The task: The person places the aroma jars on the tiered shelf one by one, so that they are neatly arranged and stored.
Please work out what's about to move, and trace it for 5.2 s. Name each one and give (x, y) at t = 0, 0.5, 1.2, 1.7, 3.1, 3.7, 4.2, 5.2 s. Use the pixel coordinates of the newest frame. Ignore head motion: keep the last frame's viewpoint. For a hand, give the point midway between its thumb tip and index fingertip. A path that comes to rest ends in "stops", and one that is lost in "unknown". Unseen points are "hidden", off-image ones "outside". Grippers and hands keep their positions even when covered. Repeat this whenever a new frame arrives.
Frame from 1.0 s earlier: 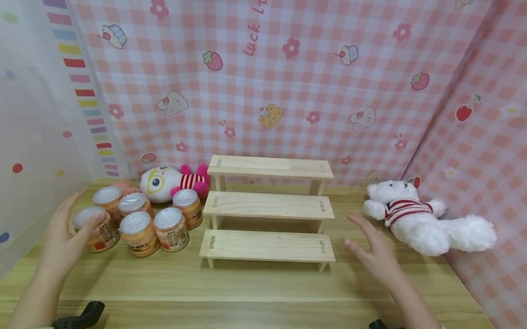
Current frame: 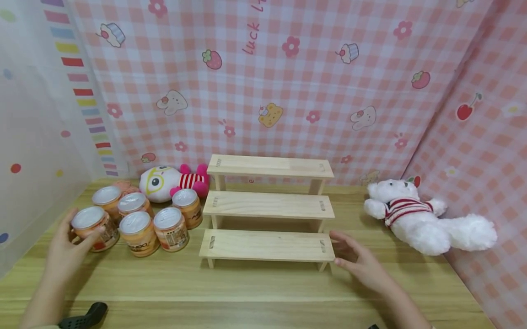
orange aroma jar with white lid: (95, 229) (96, 229) (86, 224) (81, 211) (175, 189) (228, 176) (261, 159) (285, 148)
left hand: (96, 216) (95, 216) (87, 210) (80, 198) (176, 175) (228, 162) (263, 147) (286, 136)

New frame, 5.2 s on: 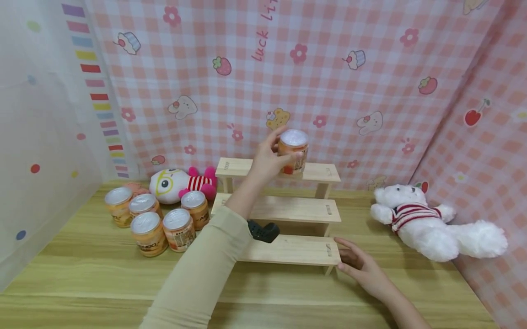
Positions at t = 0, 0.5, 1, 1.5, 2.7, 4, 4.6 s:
left hand: (293, 140) (294, 139) (292, 140) (283, 146) (230, 187) (141, 214) (145, 221)

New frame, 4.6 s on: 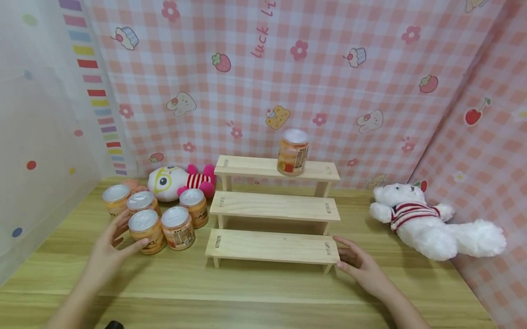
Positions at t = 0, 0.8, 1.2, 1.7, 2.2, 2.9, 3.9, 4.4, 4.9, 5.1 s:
orange aroma jar with white lid: (147, 232) (147, 232) (147, 233) (139, 229) (132, 216) (158, 194) (225, 163) (249, 151) (257, 149) (256, 150)
left hand: (143, 219) (149, 223) (149, 224) (141, 219) (133, 207) (159, 183) (224, 154) (247, 142) (254, 139) (254, 139)

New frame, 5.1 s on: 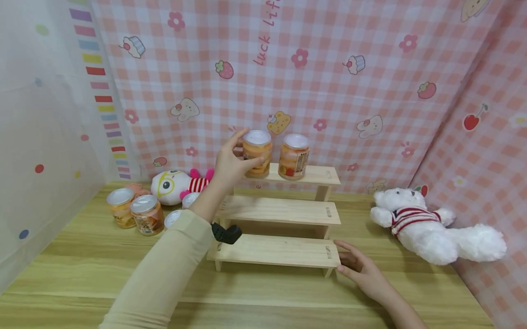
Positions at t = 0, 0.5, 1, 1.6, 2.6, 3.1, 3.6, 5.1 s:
left hand: (256, 143) (256, 145) (250, 146) (223, 161) (152, 182) (125, 186) (118, 196) (126, 200)

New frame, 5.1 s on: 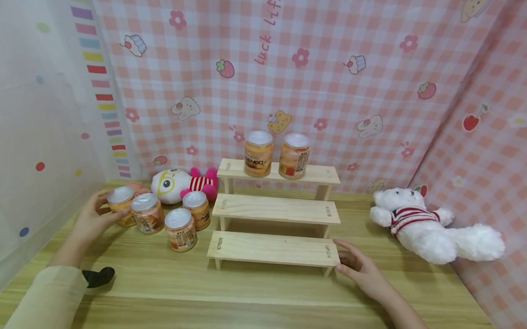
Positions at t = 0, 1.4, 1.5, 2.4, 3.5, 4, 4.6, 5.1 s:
orange aroma jar with white lid: (124, 207) (100, 198) (100, 196) (127, 192) (203, 194) (244, 191) (284, 193) (294, 194)
left hand: (126, 199) (101, 189) (100, 188) (127, 184) (200, 187) (241, 184) (281, 185) (292, 185)

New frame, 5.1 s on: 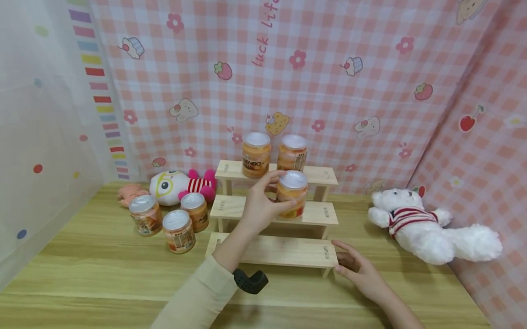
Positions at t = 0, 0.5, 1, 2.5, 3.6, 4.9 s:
left hand: (289, 186) (290, 188) (290, 188) (203, 192) (149, 196) (147, 207)

